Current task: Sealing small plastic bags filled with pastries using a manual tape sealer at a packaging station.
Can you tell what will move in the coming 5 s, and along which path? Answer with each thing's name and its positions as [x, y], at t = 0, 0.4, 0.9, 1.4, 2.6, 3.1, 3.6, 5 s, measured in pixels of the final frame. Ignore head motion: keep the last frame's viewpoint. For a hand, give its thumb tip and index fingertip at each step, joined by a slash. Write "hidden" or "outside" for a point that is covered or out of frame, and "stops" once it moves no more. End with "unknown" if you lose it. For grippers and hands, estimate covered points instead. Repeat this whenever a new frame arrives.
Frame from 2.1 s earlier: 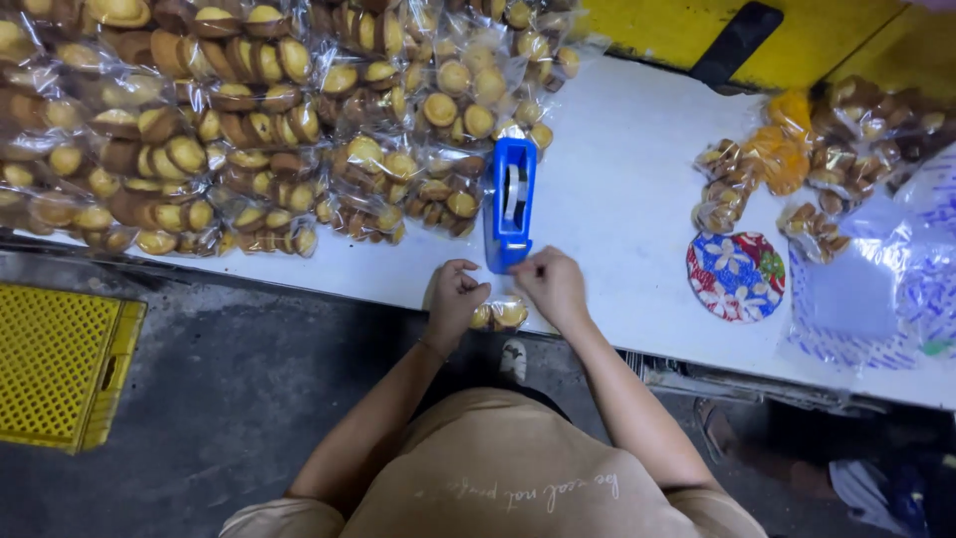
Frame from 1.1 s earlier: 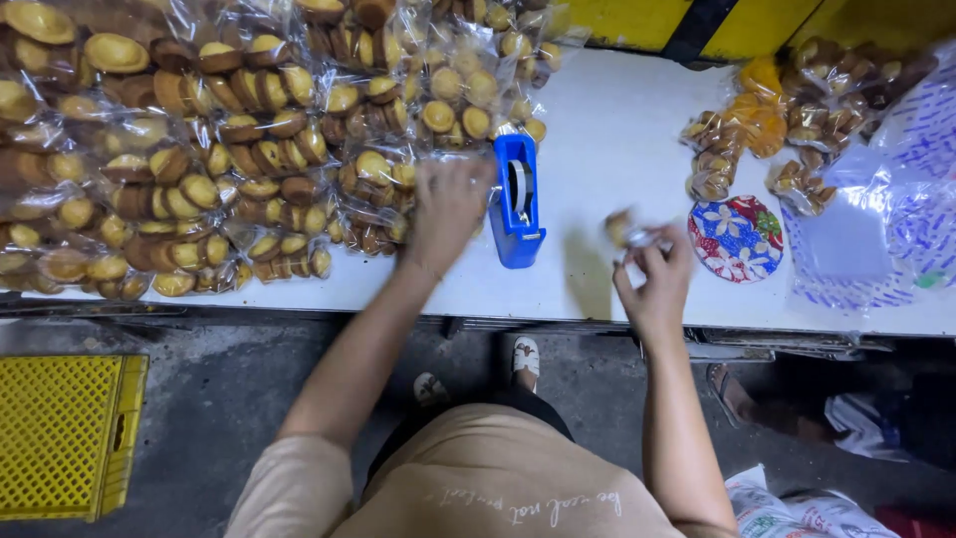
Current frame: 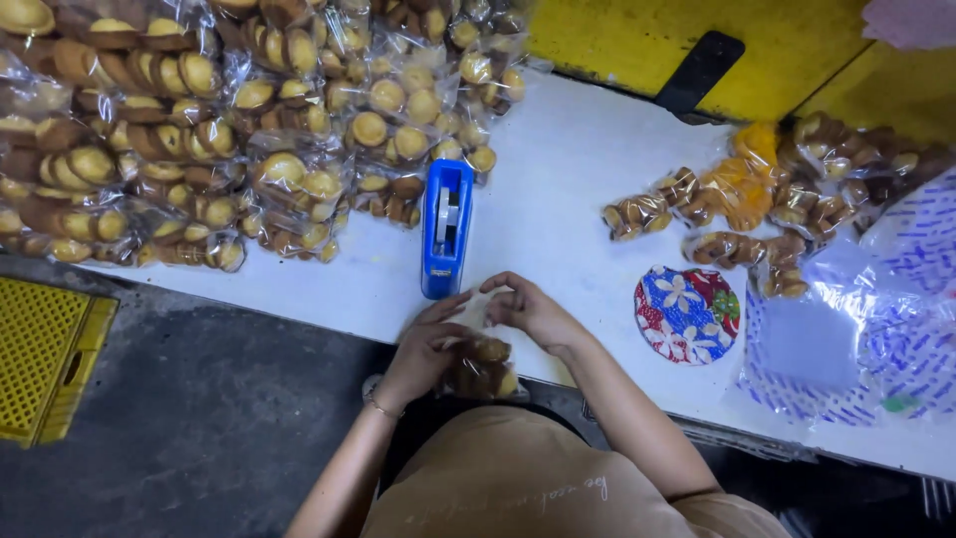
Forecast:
clear bag of pastries: [478, 363] [455, 318] [453, 329] [428, 329] [641, 243] stops
clear bag of pastries: [296, 182] [296, 182] [296, 182] [296, 182] [382, 269] [469, 324] [449, 311] [438, 326]
left hand: [456, 343]/[473, 333] [453, 325]/[455, 301] [444, 305]/[430, 311] [411, 299]/[405, 284] [363, 213]/[354, 216] [475, 317]/[470, 307] [453, 317]/[443, 286] [401, 298]/[394, 298]
right hand: [489, 319]/[477, 295] [469, 317]/[462, 310] [453, 289]/[469, 296] [456, 304]/[462, 309] [397, 253]/[406, 237] [475, 295]/[463, 272] [471, 313]/[455, 306] [400, 341]/[411, 323]

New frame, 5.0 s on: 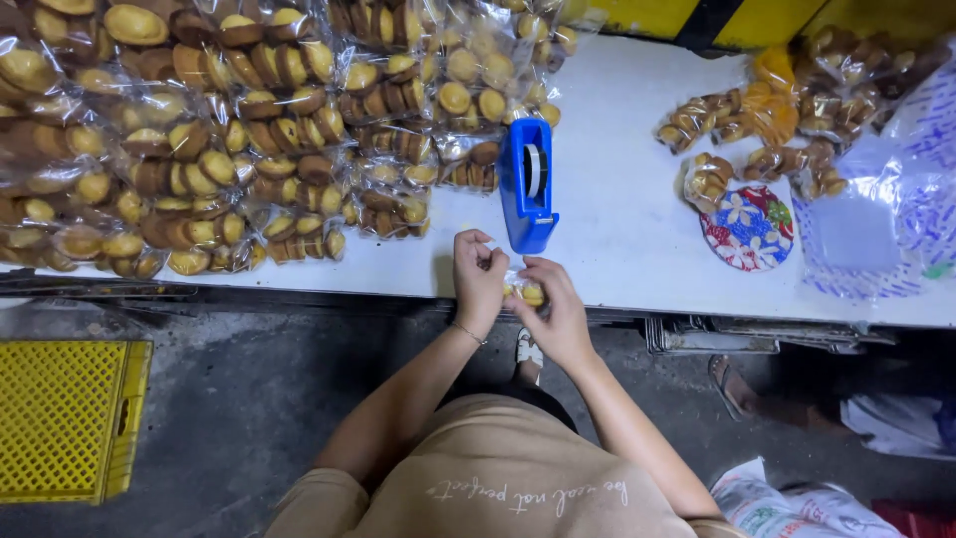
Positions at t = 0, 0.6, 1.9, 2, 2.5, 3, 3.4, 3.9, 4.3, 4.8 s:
clear bag of pastries: [521, 290] [752, 170] stops
clear bag of pastries: [391, 211] [486, 267] [555, 306] [551, 310] [526, 282] [530, 292] [537, 277] [615, 233] [757, 61] [733, 60]
clear bag of pastries: [471, 102] [471, 102] [471, 102] [471, 102] [471, 102] [471, 102] [471, 102] [471, 102] [475, 80] [529, 278]
left hand: [507, 259]/[502, 261] [495, 249]/[478, 237] [563, 284]/[555, 282] [552, 291]/[550, 287] [524, 284]/[519, 282] [517, 265]/[506, 259] [526, 249]/[522, 243] [606, 171]/[603, 153] [479, 96]/[479, 108] [524, 253]/[530, 252]
right hand: [522, 295]/[528, 277] [494, 259]/[484, 247] [570, 266]/[557, 251] [558, 277]/[555, 256] [539, 282]/[537, 280] [522, 204]/[532, 214] [556, 257]/[554, 258] [636, 224]/[645, 193] [492, 139]/[503, 97] [534, 271]/[534, 268]

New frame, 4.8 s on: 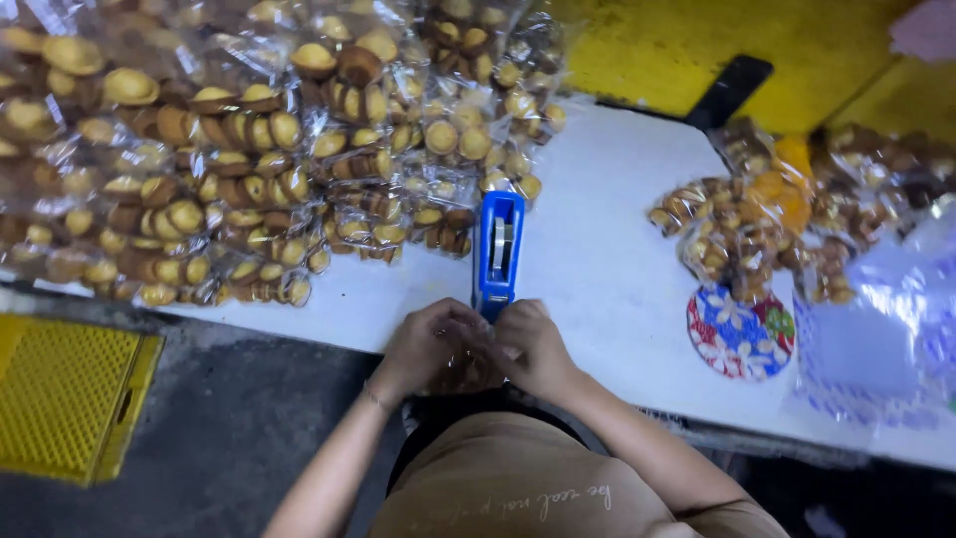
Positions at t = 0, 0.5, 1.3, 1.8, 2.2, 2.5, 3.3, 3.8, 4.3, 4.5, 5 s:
clear bag of pastries: [471, 359] [459, 383] [490, 356] [542, 340] [675, 259] [775, 165] stops
clear bag of pastries: [456, 138] [456, 138] [456, 138] [456, 138] [456, 138] [472, 140] [471, 388] [480, 358] [499, 362] [501, 360] [557, 331]
left hand: [472, 331]/[481, 329] [475, 366]/[476, 348] [477, 328]/[460, 325] [524, 322]/[515, 319] [566, 202]/[584, 148] [489, 144]/[489, 147] [475, 369]/[471, 359] [471, 364]/[471, 356] [483, 341]/[468, 344] [484, 337]/[469, 341] [561, 344]/[553, 360]
right hand: [483, 349]/[485, 345] [472, 365]/[485, 342] [489, 276]/[500, 289] [542, 326]/[548, 312] [657, 273]/[676, 257] [518, 197]/[534, 158] [488, 351]/[484, 325] [490, 371]/[482, 364] [500, 274]/[507, 280] [500, 302]/[512, 309] [562, 325]/[562, 312]

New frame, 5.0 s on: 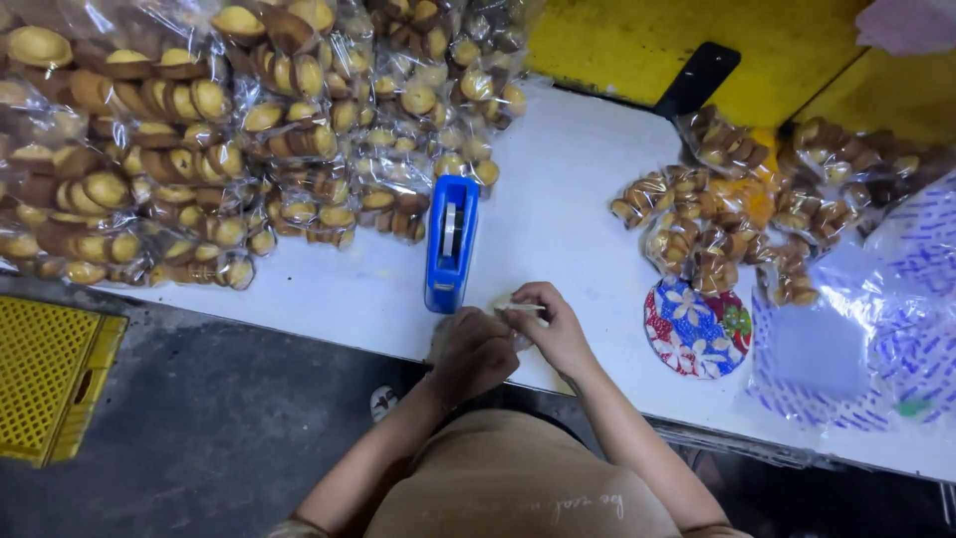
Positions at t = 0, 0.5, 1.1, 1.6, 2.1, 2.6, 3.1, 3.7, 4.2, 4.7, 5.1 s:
clear bag of pastries: [508, 318] [668, 219] [635, 187] stops
clear bag of pastries: [396, 164] [394, 154] [393, 319] [367, 395] [432, 359] [465, 325] [465, 341] [519, 303] [713, 217] stops
clear bag of pastries: [468, 166] [468, 166] [468, 166] [468, 166] [468, 166] [468, 166] [468, 166] [468, 166] [471, 166] [474, 254] [359, 363]
left hand: [508, 332]/[498, 348] [421, 174]/[422, 147] [348, 296]/[364, 285] [378, 353]/[372, 348] [423, 347]/[428, 336] [455, 335]/[443, 337] [444, 317]/[432, 319] [515, 287]/[501, 298] [489, 158]/[495, 160] [449, 212]/[452, 207] [394, 303]/[397, 305]
right hand: [509, 312]/[511, 299] [625, 250]/[647, 234] [399, 273]/[405, 266] [356, 387]/[350, 379] [441, 339]/[459, 319] [465, 326]/[468, 332] [436, 280]/[443, 278] [520, 290]/[533, 275] [519, 206]/[548, 169] [513, 229]/[518, 234] [374, 356]/[383, 344]

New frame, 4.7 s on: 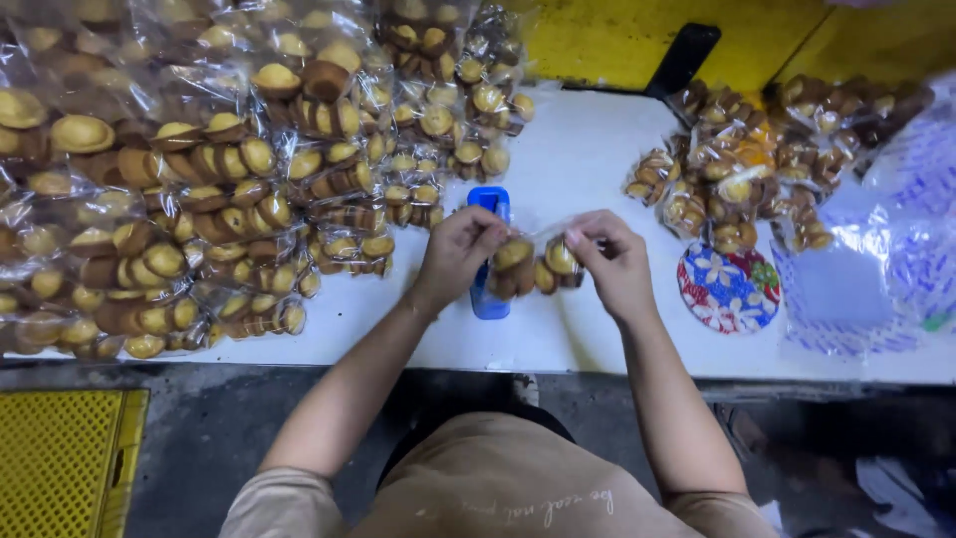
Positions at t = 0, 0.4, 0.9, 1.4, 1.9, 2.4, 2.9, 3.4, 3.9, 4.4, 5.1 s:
clear bag of pastries: [535, 265] [455, 384] [451, 390] [479, 345] [501, 352] [518, 354] [577, 330] [647, 231] stops
clear bag of pastries: [481, 154] [481, 154] [481, 154] [481, 154] [481, 154] [481, 154] [481, 154] [477, 160] [532, 267] [490, 349] [496, 393]
left hand: [505, 230]/[506, 224] [472, 323]/[475, 324] [447, 386]/[448, 370] [487, 354]/[481, 317] [488, 335]/[473, 337] [498, 330]/[485, 329] [570, 291]/[557, 286] [527, 290]/[527, 270] [505, 274]/[482, 248] [459, 324]/[470, 317] [497, 382]/[501, 375]
right hand: [567, 235]/[571, 238] [475, 376]/[475, 363] [474, 351]/[473, 321] [495, 354]/[485, 342] [502, 309]/[519, 315] [522, 317]/[525, 318] [587, 333]/[590, 308] [482, 170]/[499, 147] [562, 228]/[555, 236] [496, 366]/[514, 320] [507, 360]/[516, 339]

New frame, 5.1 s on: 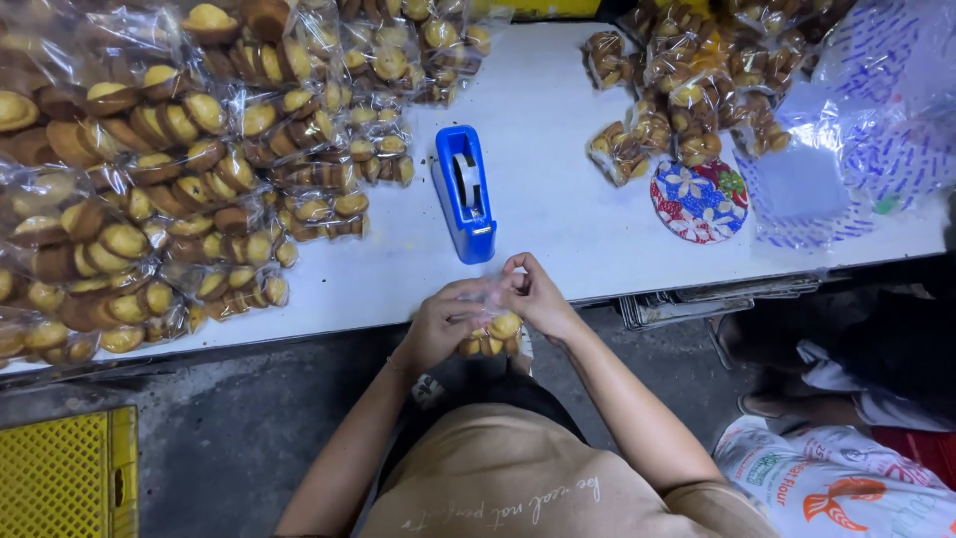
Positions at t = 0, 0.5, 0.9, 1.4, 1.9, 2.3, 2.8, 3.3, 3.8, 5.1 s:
clear bag of pastries: [491, 327] [497, 290] [502, 291] [520, 275] [552, 272] [647, 168] stops
clear bag of pastries: [456, 40] [456, 40] [456, 40] [456, 40] [456, 40] [456, 40] [478, 179] [457, 343] [479, 316] [537, 272]
left hand: [491, 315]/[494, 308] [498, 292]/[489, 288] [487, 275]/[475, 289] [495, 265]/[490, 278] [524, 245]/[519, 255] [440, 319]/[442, 294] [458, 225]/[435, 201] [470, 296]/[475, 294] [480, 294]/[480, 287] [510, 266]/[509, 278]
right hand: [497, 295]/[503, 273] [509, 287]/[507, 285] [469, 220]/[476, 225] [524, 264]/[521, 266] [554, 277]/[552, 256] [529, 96]/[544, 75] [508, 108]/[505, 123] [466, 327]/[461, 322] [484, 289]/[491, 267] [529, 260]/[526, 258]

